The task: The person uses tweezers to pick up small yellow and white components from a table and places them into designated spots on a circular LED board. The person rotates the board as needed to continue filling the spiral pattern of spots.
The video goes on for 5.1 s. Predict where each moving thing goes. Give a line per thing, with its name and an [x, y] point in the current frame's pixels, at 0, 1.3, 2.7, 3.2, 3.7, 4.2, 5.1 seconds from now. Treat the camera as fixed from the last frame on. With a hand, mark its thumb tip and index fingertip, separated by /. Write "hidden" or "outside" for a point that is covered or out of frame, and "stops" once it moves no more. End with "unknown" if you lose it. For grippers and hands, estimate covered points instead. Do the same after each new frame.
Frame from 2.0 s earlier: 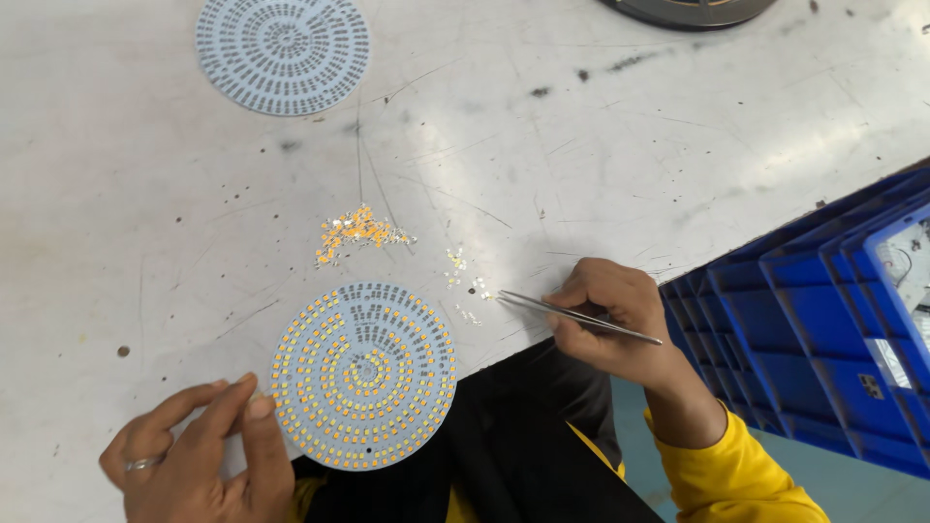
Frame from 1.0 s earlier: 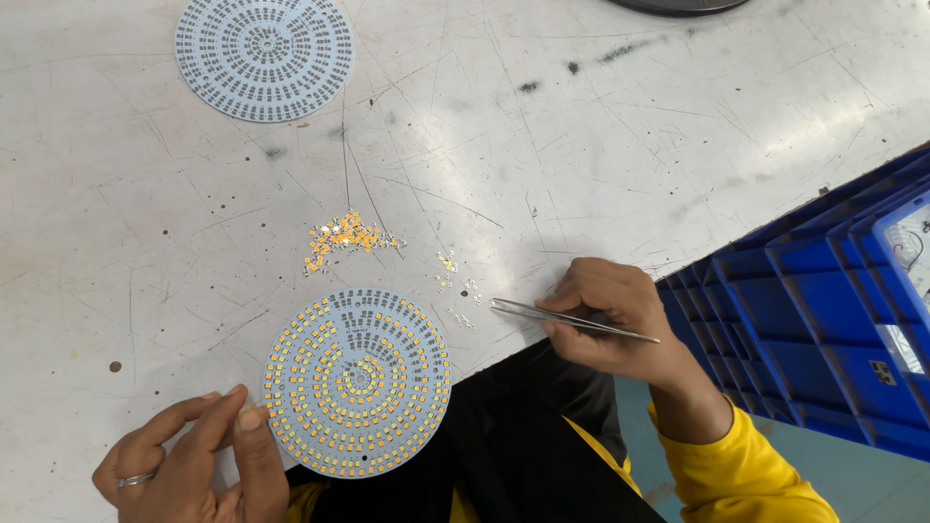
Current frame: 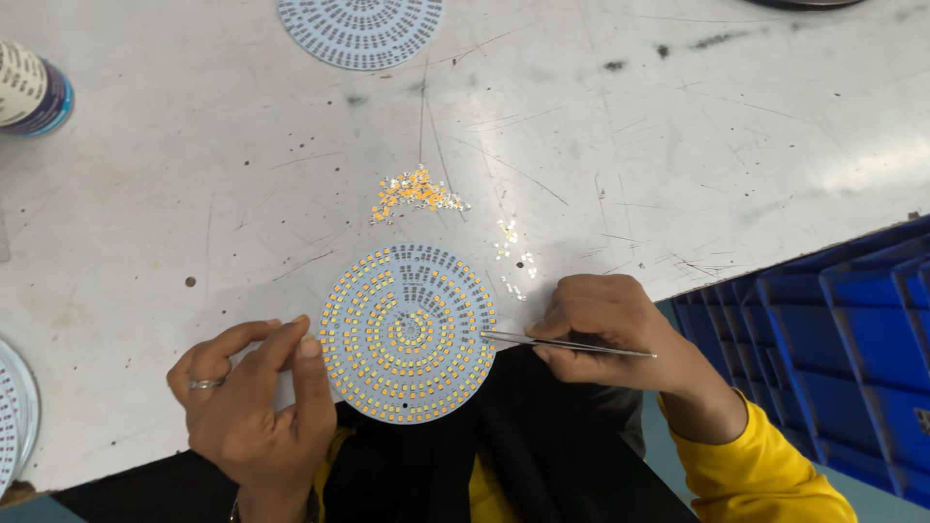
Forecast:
metal tweezers: [570, 344] [618, 280] [587, 296] [588, 293] [575, 356] [598, 335] [591, 265]
round LED board with yellow chips: [407, 334] [401, 348] [409, 356] [412, 351] [418, 334] [419, 335] [415, 353]
left hand: [310, 333]/[296, 329] [306, 350]/[289, 346] [309, 364]/[297, 355] [320, 356]/[305, 350] [331, 334]/[321, 324] [328, 334]/[319, 324] [321, 363]/[306, 355]
right hand: [544, 354]/[544, 339] [587, 280]/[590, 271] [558, 297]/[567, 287] [559, 296]/[568, 288] [543, 352]/[551, 345] [554, 337]/[562, 326] [562, 271]/[566, 257]

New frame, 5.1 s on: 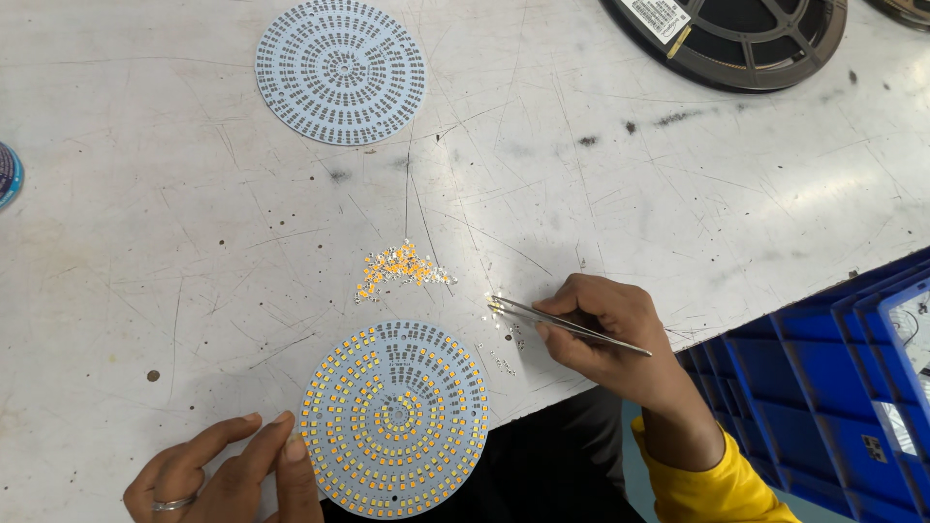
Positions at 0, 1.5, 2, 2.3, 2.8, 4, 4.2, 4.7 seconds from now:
metal tweezers: [571, 325] [579, 325] [578, 325] [576, 325] [559, 390] [585, 322] stops
left hand: [293, 438]/[275, 429] [290, 440]/[274, 427] [288, 440]/[272, 429] [291, 434]/[277, 425] [307, 419]/[295, 410] [287, 440]/[267, 431] stops
right hand: [543, 331]/[547, 317] [549, 330]/[559, 322] [547, 330]/[556, 322] [549, 331]/[557, 325] [537, 405]/[527, 392] [555, 326]/[560, 321] stops

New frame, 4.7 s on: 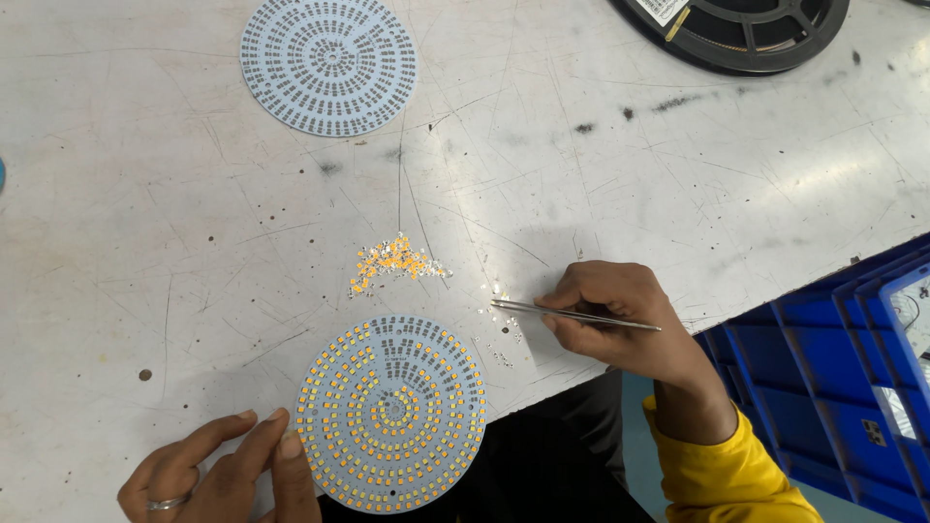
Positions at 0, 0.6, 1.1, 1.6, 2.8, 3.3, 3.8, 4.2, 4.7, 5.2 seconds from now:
metal tweezers: [577, 314] [548, 369] [541, 373] [591, 301] [571, 388] [575, 375] [575, 323] [571, 333] [590, 322] [630, 250]
left hand: [288, 432]/[269, 421] [300, 413]/[287, 406] [298, 416]/[286, 409] [287, 432]/[270, 424] [293, 414]/[282, 406] [298, 411]/[285, 404] [290, 424]/[272, 416] stops
right hand: [549, 322]/[552, 314] [534, 382]/[525, 373] [525, 390]/[519, 376] [565, 307]/[570, 304] [551, 405]/[548, 391] [555, 383]/[555, 370] [546, 329]/[555, 321] [541, 343]/[548, 332] [568, 327]/[569, 321] [628, 244]/[623, 262]

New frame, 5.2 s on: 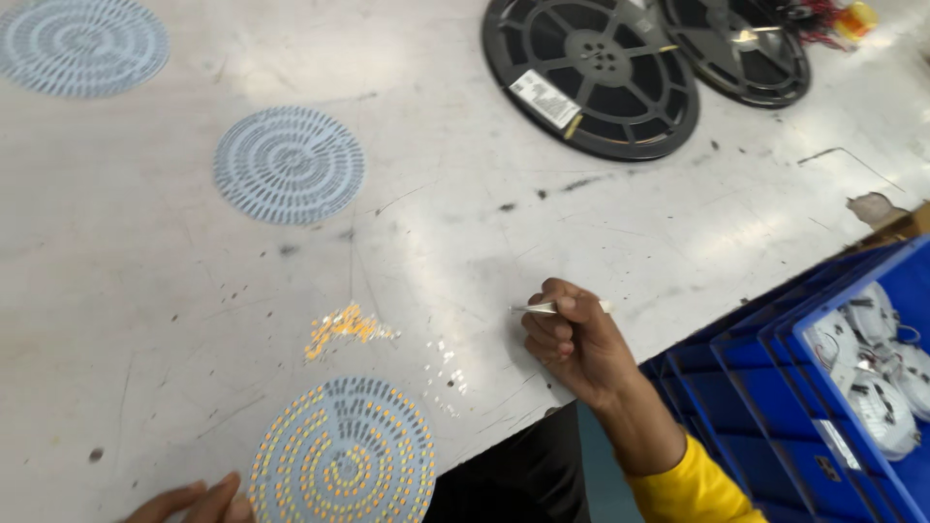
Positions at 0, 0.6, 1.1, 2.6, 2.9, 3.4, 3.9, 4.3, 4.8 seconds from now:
metal tweezers: [558, 308] [510, 411] [532, 383] [475, 419] [610, 263] [569, 235] stops
round LED board with yellow chips: [350, 475] [354, 464] [355, 464] [277, 443] stops
small scatter of white LED chips: [448, 373] [448, 373] [448, 373] [448, 373] [448, 373] [448, 373] [448, 373] [453, 351] [454, 342]
right hand: [558, 303]/[557, 319] [498, 425]/[495, 416] [516, 398]/[516, 386] [473, 425]/[469, 421] [592, 253]/[580, 237] [544, 295]/[567, 213] [470, 390]/[463, 290] [499, 344]/[459, 318] [501, 349]/[461, 317]

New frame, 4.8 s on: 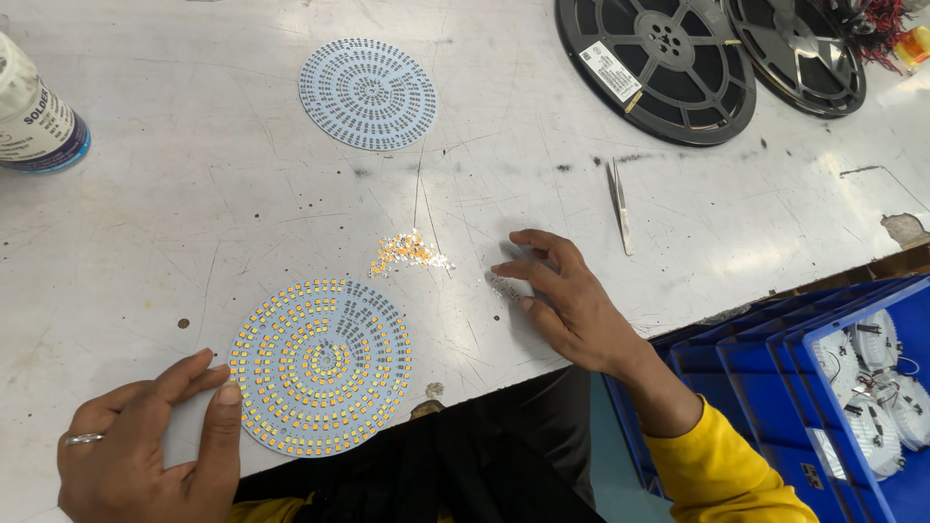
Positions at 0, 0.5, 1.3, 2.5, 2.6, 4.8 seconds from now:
right hand: [534, 309]/[500, 274] [542, 312]/[500, 285] [539, 313]/[500, 275] [560, 328]/[528, 307] [553, 324]/[512, 301] [712, 320]/[724, 344]

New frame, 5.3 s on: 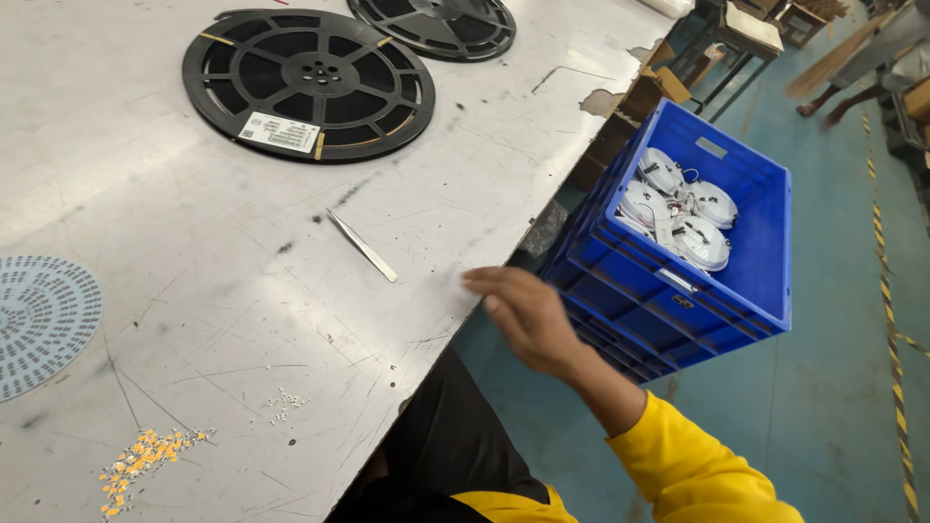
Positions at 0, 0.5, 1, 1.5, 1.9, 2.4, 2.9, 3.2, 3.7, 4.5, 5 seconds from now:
right hand: [486, 301]/[469, 286] [367, 473]/[351, 345] [328, 407]/[289, 303] [332, 394]/[272, 385] [350, 383]/[289, 392] [350, 395]/[306, 397] [325, 373]/[310, 371] [325, 361]/[306, 368] [372, 382]/[306, 405] [390, 408]/[332, 405] [342, 401]/[327, 392]

